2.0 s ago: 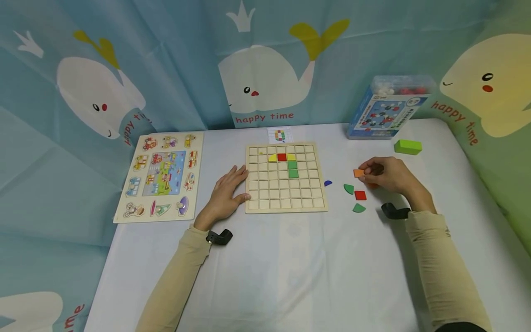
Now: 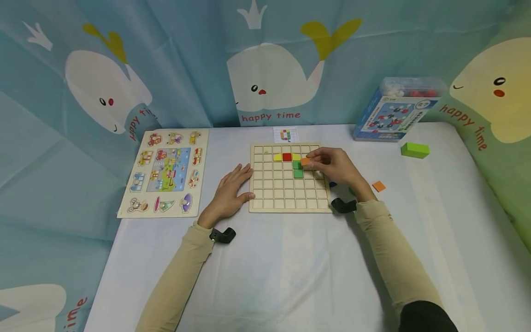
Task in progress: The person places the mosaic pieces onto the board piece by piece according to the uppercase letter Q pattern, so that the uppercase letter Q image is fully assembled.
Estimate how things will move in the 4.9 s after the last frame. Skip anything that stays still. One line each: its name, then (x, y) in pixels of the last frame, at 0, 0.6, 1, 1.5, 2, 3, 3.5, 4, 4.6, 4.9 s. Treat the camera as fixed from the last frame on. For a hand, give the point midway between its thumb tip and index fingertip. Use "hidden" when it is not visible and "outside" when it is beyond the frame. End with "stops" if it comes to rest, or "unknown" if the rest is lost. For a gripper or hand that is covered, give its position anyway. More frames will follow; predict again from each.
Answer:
orange square tile: (306, 162) (288, 161) (282, 163) (279, 164) stops
right hand: (318, 161) (302, 161) (295, 162) (291, 164) (291, 164) (298, 161) (347, 162) (384, 177) (390, 188) (390, 188)

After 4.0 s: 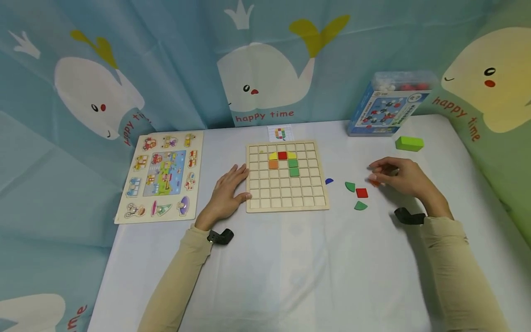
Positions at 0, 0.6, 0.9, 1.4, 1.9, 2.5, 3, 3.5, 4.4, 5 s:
orange square tile: (375, 183) (375, 181) (375, 182) (379, 175) (369, 177) (351, 168) (334, 167) (321, 166) (293, 168) (284, 170)
right hand: (380, 172) (386, 182) (386, 182) (389, 178) (380, 177) (363, 169) (347, 166) (333, 166) (305, 167) (296, 170)

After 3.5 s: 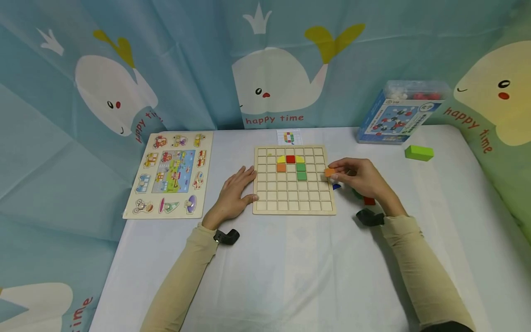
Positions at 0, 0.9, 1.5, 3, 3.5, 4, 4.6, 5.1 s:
orange square tile: (329, 172) (301, 172) (292, 174) (281, 176) stops
right hand: (341, 172) (313, 171) (304, 175) (292, 177) (294, 177) (295, 177) (294, 177) (308, 177)

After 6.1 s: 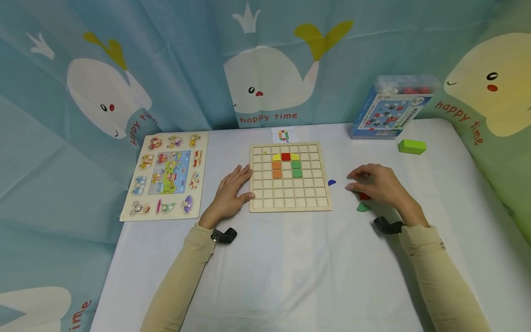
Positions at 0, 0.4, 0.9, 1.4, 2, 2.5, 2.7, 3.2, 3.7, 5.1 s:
green quarter-circle tile: (353, 187) (353, 187) (351, 188) (350, 185) (341, 177) (329, 175) (323, 174) (310, 175) (297, 175) (278, 182)
right hand: (359, 182) (366, 188) (364, 191) (362, 188) (355, 178) (342, 175) (336, 175) (324, 175) (310, 176) (290, 184)

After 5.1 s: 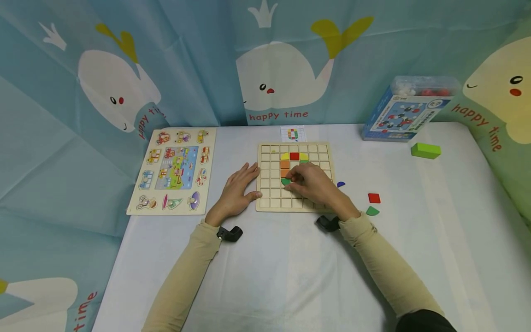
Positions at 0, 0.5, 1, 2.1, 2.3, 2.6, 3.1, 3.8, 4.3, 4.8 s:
red square tile: (374, 198) (374, 198) (374, 198) (373, 198) (374, 198) (374, 198) (374, 198) (368, 191) (347, 184) (328, 184)
right hand: (298, 185) (298, 184) (306, 184) (381, 197) (386, 198) (386, 200) (385, 200) (379, 192) (359, 186) (341, 184)

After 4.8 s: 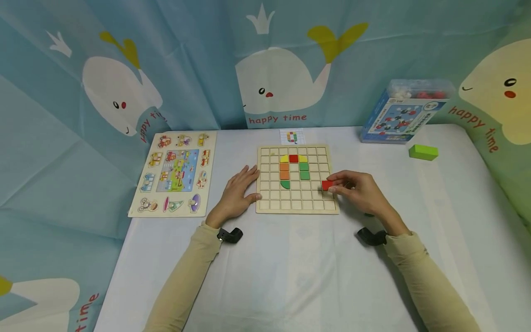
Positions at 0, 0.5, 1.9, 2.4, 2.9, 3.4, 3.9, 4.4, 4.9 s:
red square tile: (327, 185) (317, 185) (297, 184) stops
right hand: (339, 186) (329, 186) (308, 184) (306, 187) (307, 186) (308, 186) (341, 184) (366, 190) (374, 205)

